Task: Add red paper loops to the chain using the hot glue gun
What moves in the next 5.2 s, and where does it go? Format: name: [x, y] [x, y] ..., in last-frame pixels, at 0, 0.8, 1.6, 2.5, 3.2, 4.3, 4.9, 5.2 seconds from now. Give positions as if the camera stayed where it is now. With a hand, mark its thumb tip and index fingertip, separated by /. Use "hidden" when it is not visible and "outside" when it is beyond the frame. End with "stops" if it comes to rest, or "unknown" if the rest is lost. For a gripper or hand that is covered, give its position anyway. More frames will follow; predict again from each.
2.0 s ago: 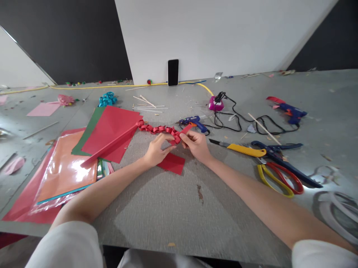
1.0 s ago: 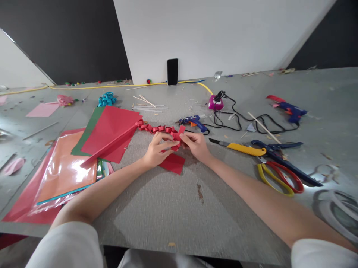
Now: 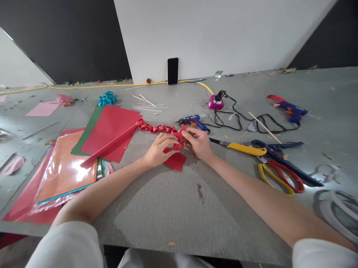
narrow red paper strip: [181, 134] [179, 138] [176, 142] [174, 146] [177, 147] [175, 137] [172, 142] [170, 142]
left hand: [178, 151]/[179, 144] [171, 146]/[176, 139] [168, 144]/[174, 141] [167, 144]/[173, 140] [174, 147]/[183, 148] [168, 138]/[169, 144] stops
right hand: [181, 132]/[180, 137] [181, 134]/[181, 137] [178, 135]/[181, 142] [177, 137]/[179, 142] [178, 135]/[180, 141] [177, 139]/[173, 136] [175, 143]/[176, 141] [173, 146]/[173, 143]

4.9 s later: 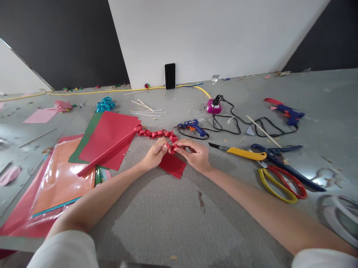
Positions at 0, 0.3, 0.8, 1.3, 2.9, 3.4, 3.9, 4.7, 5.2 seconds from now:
narrow red paper strip: [171, 148] [169, 148] [171, 148] [172, 143] [169, 145] [170, 145] [170, 144] [170, 143] [169, 141]
small blue hot glue gun: [192, 124] [192, 124] [192, 124] [192, 124] [192, 124] [192, 124] [192, 124] [193, 119] [197, 115]
left hand: [168, 146]/[168, 152] [168, 143]/[166, 151] [170, 144]/[172, 148] [172, 144]/[174, 144] [171, 143]/[168, 145] [171, 142]/[167, 144] [170, 142]/[169, 145] [172, 144]/[170, 146] [172, 142]/[169, 149]

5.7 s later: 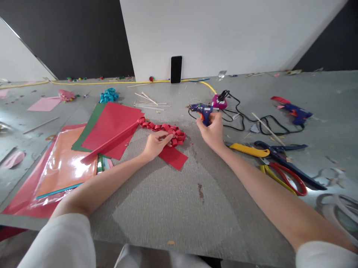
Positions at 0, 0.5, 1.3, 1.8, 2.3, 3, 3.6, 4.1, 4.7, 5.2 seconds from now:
small blue hot glue gun: [204, 110] [203, 112] [193, 119] stops
right hand: [197, 119]/[206, 114] [195, 121]/[205, 116] [186, 128]/[198, 124] [186, 130]/[197, 126] [185, 131]/[196, 126] [186, 130]/[196, 126] [187, 130]/[195, 126] stops

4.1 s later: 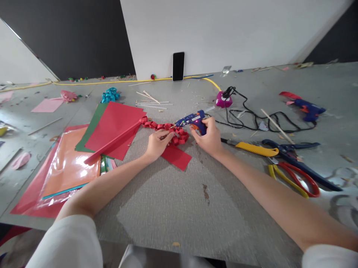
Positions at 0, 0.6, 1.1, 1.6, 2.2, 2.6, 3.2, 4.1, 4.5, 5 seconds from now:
red paper chain: [168, 127] [168, 127] [168, 127] [168, 126] [168, 127] [168, 129] [167, 131] [175, 142] stops
narrow red paper strip: [173, 132] [173, 131] [171, 129] [173, 127] [174, 127] [179, 130] [179, 135] stops
small blue hot glue gun: [195, 118] [196, 118] [196, 117] [208, 110] [201, 115] stops
right hand: [191, 129]/[199, 124] [191, 128]/[200, 124] [192, 127]/[201, 123] [202, 122]/[213, 116] [205, 122]/[207, 117] [185, 127]/[181, 127] [184, 133]/[183, 132] stops

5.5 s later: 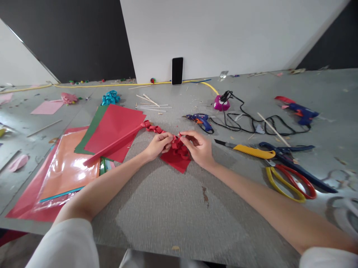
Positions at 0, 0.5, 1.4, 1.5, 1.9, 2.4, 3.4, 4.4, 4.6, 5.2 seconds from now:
right hand: [182, 138]/[179, 135] [182, 139]/[177, 137] [180, 143]/[174, 141] [180, 144]/[174, 141] [179, 146]/[174, 144] [178, 147]/[173, 145] [179, 147]/[173, 145] [179, 152]/[171, 148] stops

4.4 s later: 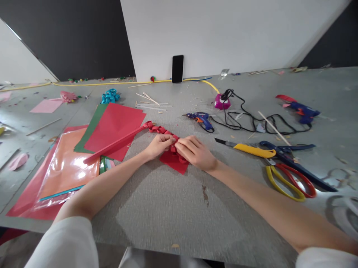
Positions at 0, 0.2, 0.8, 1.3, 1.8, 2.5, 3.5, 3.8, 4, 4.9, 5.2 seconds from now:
right hand: [179, 151]/[171, 147] [179, 151]/[171, 148] [180, 150]/[172, 146] [181, 146]/[174, 142] [182, 146]/[174, 142] [179, 142]/[179, 138] [178, 144]/[178, 137] [181, 141]/[176, 135] [182, 140]/[175, 136] [180, 141]/[173, 136] [181, 140]/[175, 133]

